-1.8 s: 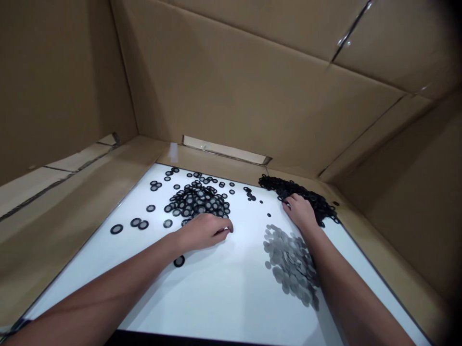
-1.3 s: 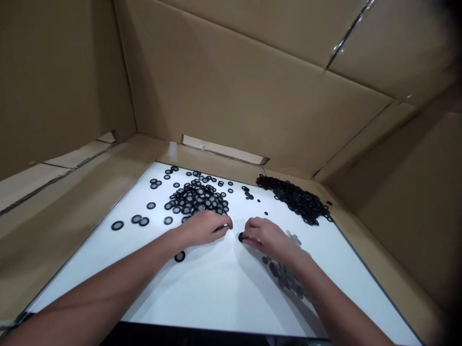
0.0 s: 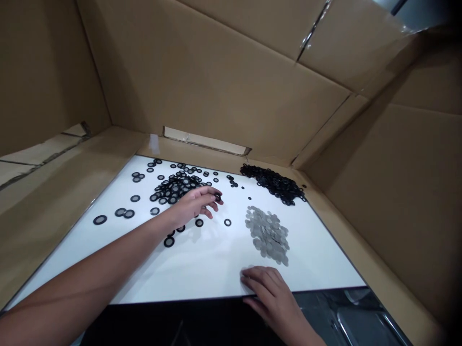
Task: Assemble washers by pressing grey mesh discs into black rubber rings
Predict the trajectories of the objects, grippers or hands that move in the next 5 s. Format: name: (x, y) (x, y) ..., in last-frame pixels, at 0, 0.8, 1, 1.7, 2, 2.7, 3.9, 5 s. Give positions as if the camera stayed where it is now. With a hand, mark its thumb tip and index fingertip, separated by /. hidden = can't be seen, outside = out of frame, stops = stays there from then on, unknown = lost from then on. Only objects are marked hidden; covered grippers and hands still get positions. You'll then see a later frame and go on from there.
grey mesh disc: (243, 276) (218, 193) (217, 198) (217, 199) (217, 200) (220, 199) (217, 199) (221, 200)
left hand: (216, 196)/(220, 194) (213, 189)/(218, 198) (217, 194)/(219, 206) (217, 194)/(216, 207) (217, 195)/(213, 210) (219, 194)/(213, 208) (217, 192)/(211, 208) (221, 201)/(218, 204)
right hand: (247, 300)/(240, 279) (221, 192)/(220, 193) (219, 198)/(219, 200) (221, 196)/(224, 206) (220, 196)/(226, 209) (224, 194)/(225, 207) stops

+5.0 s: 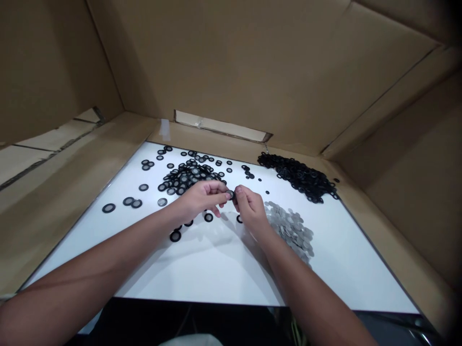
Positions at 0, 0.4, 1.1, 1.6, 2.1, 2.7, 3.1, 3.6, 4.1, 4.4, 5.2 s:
left hand: (233, 196)/(229, 199) (243, 195)/(235, 200) (232, 208)/(225, 209) (235, 198)/(231, 203) (239, 199)/(228, 204) (231, 197)/(229, 203) (234, 200)/(226, 206) (233, 202)/(224, 205) (232, 202)/(227, 205) (232, 205)/(223, 209) (231, 202)/(222, 206)
right hand: (237, 189)/(236, 206) (241, 186)/(242, 205) (230, 198)/(238, 212) (236, 192)/(242, 207) (236, 193)/(242, 208) (233, 194)/(237, 209) stops

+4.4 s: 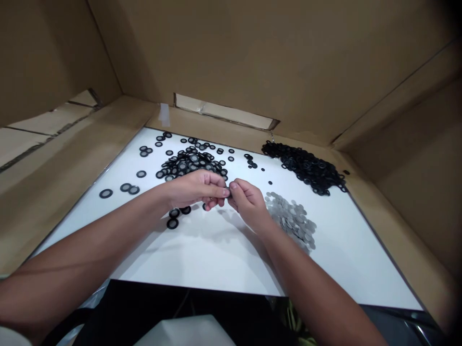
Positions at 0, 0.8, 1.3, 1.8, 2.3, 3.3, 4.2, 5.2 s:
left hand: (231, 193)/(222, 197) (230, 191)/(221, 195) (231, 192)/(222, 196) (230, 191)/(220, 194) (228, 200)/(219, 200) (228, 186)/(224, 187) (229, 190)/(225, 191) (228, 188)/(231, 190)
right hand: (231, 184)/(236, 200) (230, 183)/(236, 198) (233, 185)/(238, 201) (231, 184)/(236, 202) (235, 183)/(238, 200) (231, 185)/(229, 183) (231, 185)/(230, 189) (232, 184)/(236, 200)

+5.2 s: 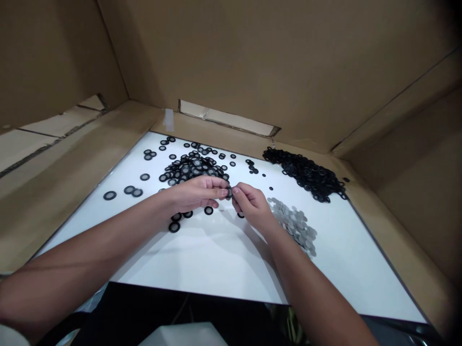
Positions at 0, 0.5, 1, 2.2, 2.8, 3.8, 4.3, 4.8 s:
black rubber ring: (229, 192) (230, 192) (229, 190) (219, 171) hidden hidden hidden hidden
grey mesh disc: (229, 192) (230, 192) (229, 190) (219, 171) hidden hidden hidden hidden
grey mesh disc: hidden hidden hidden hidden hidden hidden (263, 246) (261, 255)
left hand: (230, 192)/(232, 195) (233, 194)/(227, 198) (231, 191)/(226, 194) (221, 170)/(220, 167) (223, 201)/(229, 202) (235, 208)/(230, 212) stops
right hand: (234, 189)/(237, 204) (233, 191)/(239, 207) (229, 195)/(227, 184) (222, 202)/(234, 192) (239, 206)/(241, 200) (270, 220)/(267, 214) (261, 278)/(259, 247) (259, 297)/(259, 265)

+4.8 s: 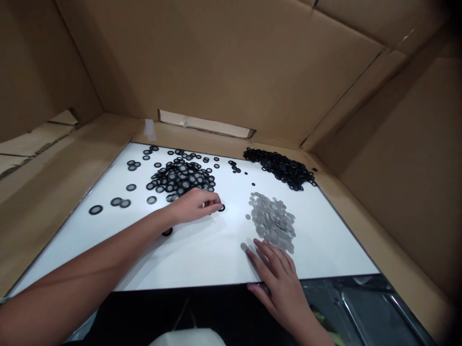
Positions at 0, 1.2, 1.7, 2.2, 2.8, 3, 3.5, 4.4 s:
black rubber ring: (222, 207) (223, 206) (219, 192) (220, 197) stops
grey mesh disc: (250, 243) (254, 232) (220, 190) (221, 196) stops
left hand: (221, 206)/(218, 210) (224, 206)/(222, 209) (219, 191)/(218, 195) (220, 192)/(219, 199) (221, 192)/(219, 199) (221, 192)/(218, 198) (222, 195)/(213, 201) (223, 197)/(219, 202)
right hand: (251, 280)/(248, 251) (261, 233)/(256, 232) (221, 189)/(222, 190) (226, 195)/(225, 199) (223, 192)/(227, 204) stops

